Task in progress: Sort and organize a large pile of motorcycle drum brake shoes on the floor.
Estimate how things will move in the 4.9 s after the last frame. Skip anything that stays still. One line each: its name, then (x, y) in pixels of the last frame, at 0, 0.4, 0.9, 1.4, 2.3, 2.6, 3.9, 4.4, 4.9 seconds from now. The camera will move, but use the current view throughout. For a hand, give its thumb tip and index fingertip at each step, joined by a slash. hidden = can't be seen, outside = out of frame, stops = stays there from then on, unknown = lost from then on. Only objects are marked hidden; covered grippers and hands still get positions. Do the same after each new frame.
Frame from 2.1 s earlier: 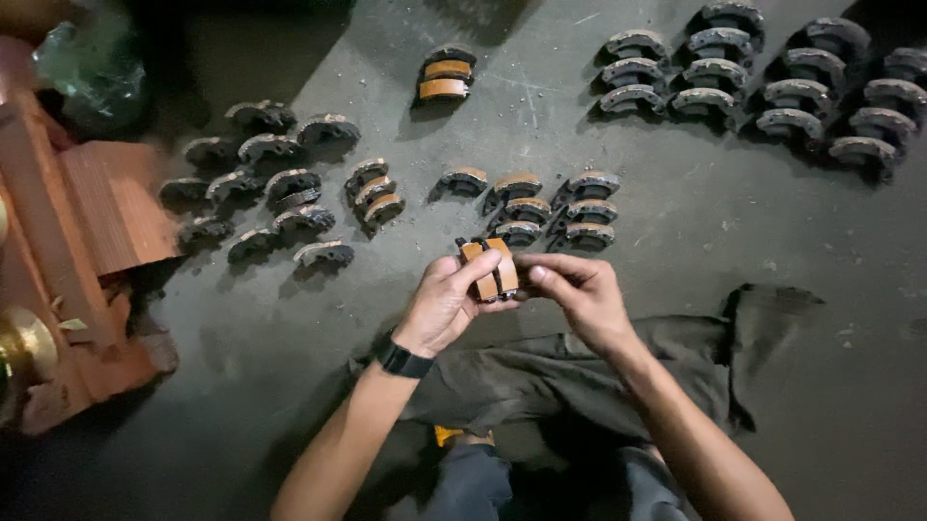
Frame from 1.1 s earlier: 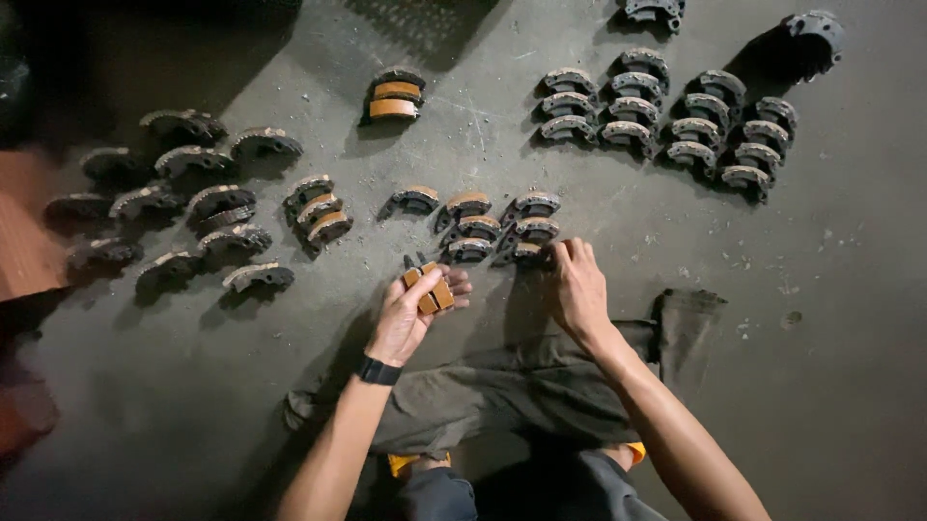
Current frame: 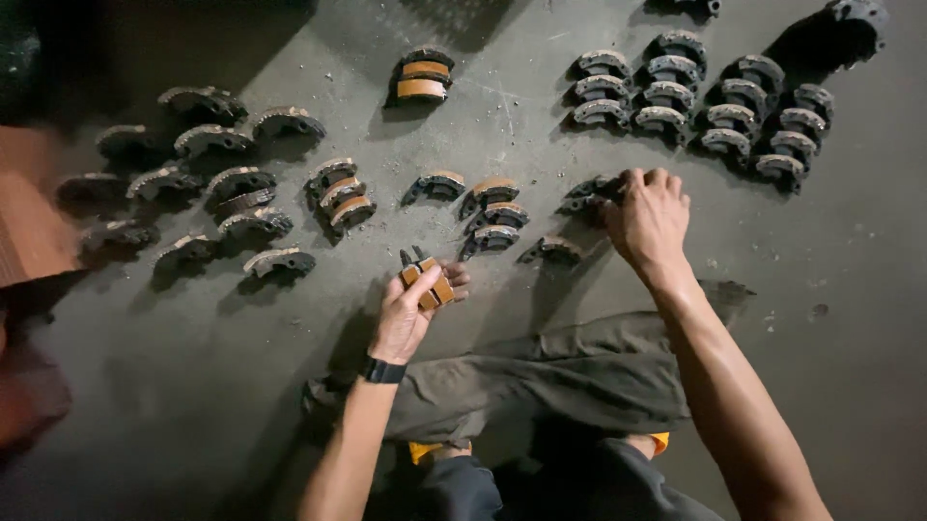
pair of orange-lined brake shoes: (427, 282) (430, 280) (434, 280) (457, 282) (461, 275) (462, 277) (450, 291) (426, 297) (412, 300)
orange-lined brake shoe: (555, 250) (555, 250) (554, 247) (532, 259) (492, 269) (493, 273) (481, 276) (463, 280) (449, 279)
left hand: (432, 270)/(446, 264) (433, 267)/(446, 259) (439, 268)/(451, 260) (469, 282)/(478, 267) (482, 289)/(470, 282) (482, 294)/(472, 282) (442, 260)/(473, 261) (392, 259)/(457, 263) (360, 263)/(445, 262)
right hand: (601, 207)/(622, 176) (531, 331)/(521, 315) (559, 269)/(566, 229) (528, 275)/(540, 261) (502, 288)/(496, 263) (503, 290)/(495, 263) (491, 265)/(481, 248) (468, 255)/(458, 252) (453, 253)/(450, 255)

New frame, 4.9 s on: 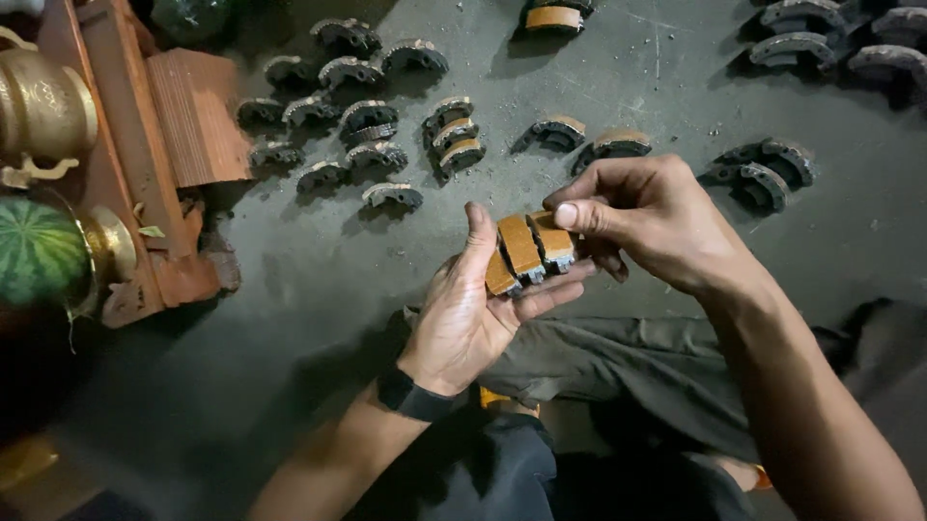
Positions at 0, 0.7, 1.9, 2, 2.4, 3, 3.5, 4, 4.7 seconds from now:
pair of orange-lined brake shoes: (511, 255) (533, 238) (502, 231) (501, 232) (535, 214) (546, 226) (537, 234) (589, 212) (657, 66)
orange-lined brake shoe: (553, 240) (598, 245) (542, 197) stops
orange-lined brake shoe: (558, 132) (558, 132) (558, 132) (570, 135) (605, 161) (596, 208) (586, 207) (611, 207) hidden
left hand: (466, 209)/(551, 222) (554, 232)/(554, 234) (516, 215)/(526, 210) (519, 220)/(530, 209) (550, 206)/(557, 196) (552, 186)/(586, 187) (538, 181)/(592, 185) (610, 220)/(620, 216) (541, 192)/(541, 179)
right hand: (562, 211)/(558, 216) (603, 265)/(616, 234) (576, 152)/(577, 121) (580, 150)/(579, 124) (605, 177)/(610, 142) (606, 197)/(594, 183) (597, 190)/(592, 177) (606, 248)/(608, 194) (651, 107)/(636, 42)

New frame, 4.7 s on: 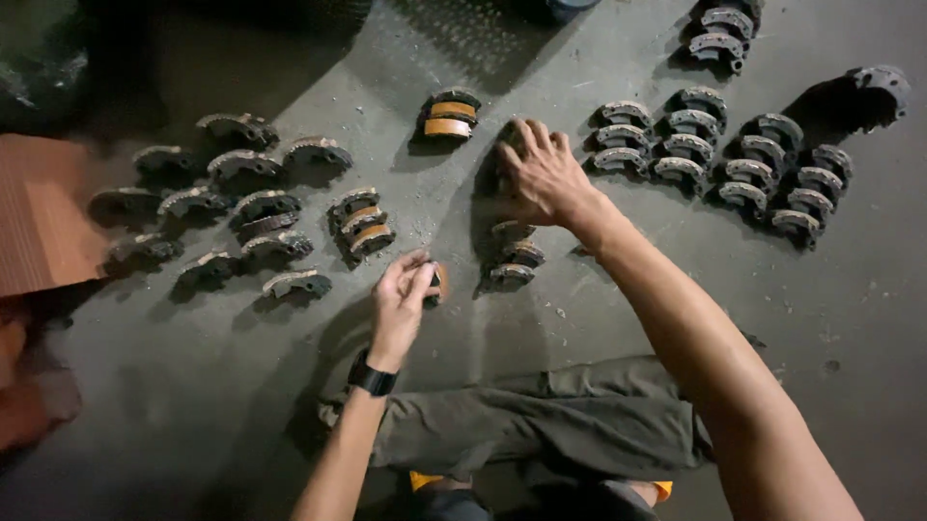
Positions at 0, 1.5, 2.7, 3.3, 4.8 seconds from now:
orange-lined brake shoe: (436, 282) (436, 282) (436, 282) (433, 269) (560, 285)
orange-lined brake shoe: (511, 230) (511, 230) (511, 230) (508, 248) (475, 243)
worn brake shoe: (521, 253) (521, 253) (521, 253) (513, 262) (485, 256)
worn brake shoe: (513, 274) (513, 274) (555, 305) hidden (483, 269)
left hand: (429, 268)/(428, 253) (487, 271)/(483, 242) (472, 276)/(455, 256) (456, 278)/(429, 256) (537, 278)/(541, 276)
right hand: (517, 191)/(500, 137) (524, 222)/(520, 195) (553, 317)/(555, 288) (541, 274)/(526, 231) (578, 295)/(569, 273)

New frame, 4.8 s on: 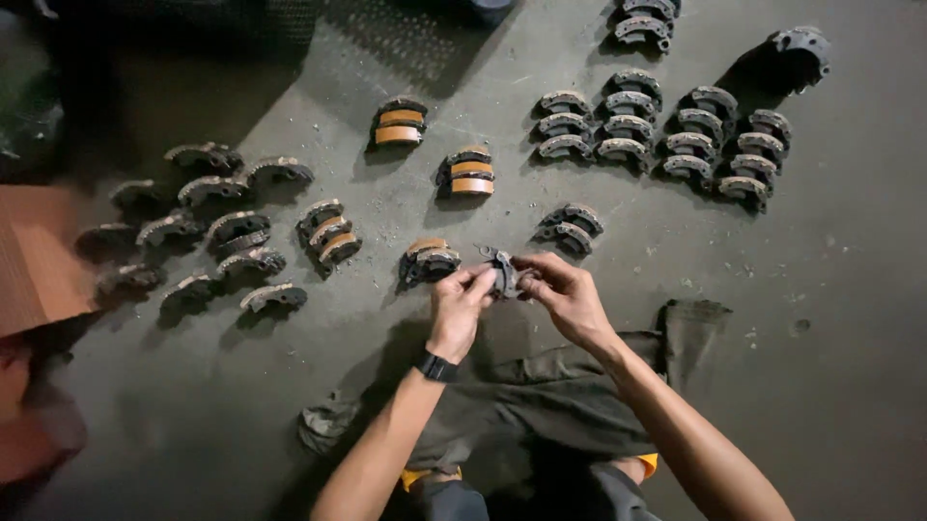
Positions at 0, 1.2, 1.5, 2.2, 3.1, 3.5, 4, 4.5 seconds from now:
orange-lined brake shoe: (500, 274) (481, 276) (469, 292) (477, 288) (468, 287) (469, 301) (457, 302) (466, 288)
orange-lined brake shoe: (571, 236) (571, 236) (562, 229) (504, 286) (487, 281) (489, 299) (475, 295) (482, 283)
orange-lined brake shoe: (581, 217) (581, 217) (581, 217) (581, 217) (508, 269) (515, 290) (490, 288) (499, 283)
left hand: (489, 272)/(493, 270) (474, 276)/(480, 272) (488, 296)/(482, 286) (503, 283)/(509, 276) (495, 294)/(495, 286) (494, 303)/(496, 291) (484, 305)/(482, 297) (493, 293)/(489, 294)
right hand: (523, 283)/(513, 263) (521, 288)/(509, 268) (567, 245)/(574, 213) (546, 260)/(540, 241) (512, 285)/(512, 267) (529, 300)/(523, 281) (502, 305)/(498, 287) (487, 317)/(503, 273)

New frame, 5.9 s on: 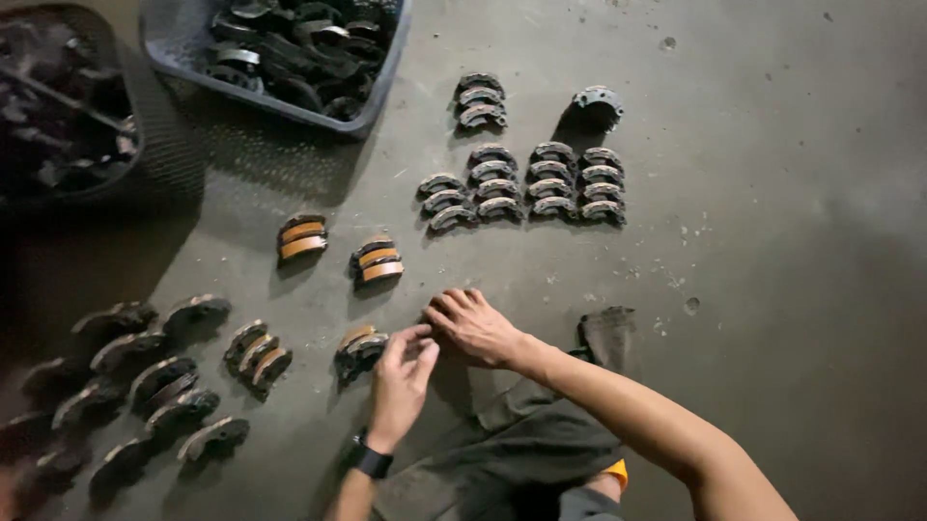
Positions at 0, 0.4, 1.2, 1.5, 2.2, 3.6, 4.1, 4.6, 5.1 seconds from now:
grey worn brake shoe: (445, 201) (445, 201) (445, 201) (445, 201) (445, 201) (416, 208) (480, 270) (484, 268) (475, 270)
grey worn brake shoe: (492, 171) (492, 171) (492, 171) (492, 171) (470, 166) (477, 310) (530, 264) (486, 255) (486, 258)
grey worn brake shoe: (491, 155) (491, 155) (491, 155) (491, 155) (467, 157) (476, 304) (528, 258) (485, 247) (485, 251)
left hand: (429, 347)/(426, 330) (439, 286)/(431, 266) (454, 280)/(450, 247) (456, 275)/(447, 247) (455, 276)/(444, 254) (405, 213)/(397, 207) (468, 277)/(461, 267) (459, 278)/(457, 245) (445, 277)/(453, 246)
right hand: (447, 340)/(427, 308) (497, 283)/(486, 261) (523, 210)/(521, 196) (498, 183)/(495, 169) (477, 164)/(477, 131) (483, 319)/(466, 294) (529, 272)/(524, 247) (513, 246)/(503, 227) (497, 269)/(480, 239)

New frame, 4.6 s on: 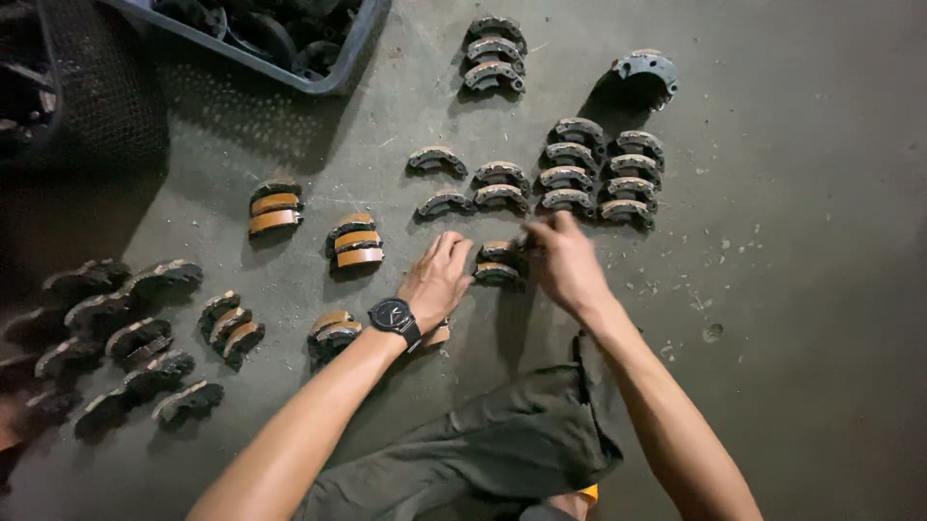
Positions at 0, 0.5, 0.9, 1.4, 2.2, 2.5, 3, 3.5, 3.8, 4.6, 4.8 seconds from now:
grey worn brake shoe: (501, 258) (501, 261) (500, 265) (500, 268) (494, 282) stops
grey worn brake shoe: (501, 249) (501, 253) (500, 256) (500, 259) (491, 274) stops
grey worn brake shoe: (436, 159) (436, 159) (436, 159) (436, 159) (436, 159) (436, 159) (428, 183) (439, 197) stops
grey worn brake shoe: (637, 143) (637, 143) (637, 143) (637, 143) (637, 143) (637, 143) (637, 143) (637, 143) (637, 143) (631, 149) (598, 139)
left hand: (466, 281)/(468, 244) (451, 278)/(464, 245) (454, 273)/(464, 240) (467, 276)/(478, 241) (474, 265)/(477, 232) (427, 240)/(420, 216) (431, 236)/(409, 167) (435, 228)/(423, 176) (426, 224)/(417, 183) stops
right hand: (534, 251)/(526, 228) (511, 275)/(496, 240) (498, 291)/(480, 260) (541, 291)/(535, 249) (652, 230)/(670, 207) (566, 233)/(570, 216) (505, 220)/(491, 183) (524, 213)/(523, 180) (605, 173)/(607, 160) (631, 155)/(636, 142) (594, 146)/(601, 128)

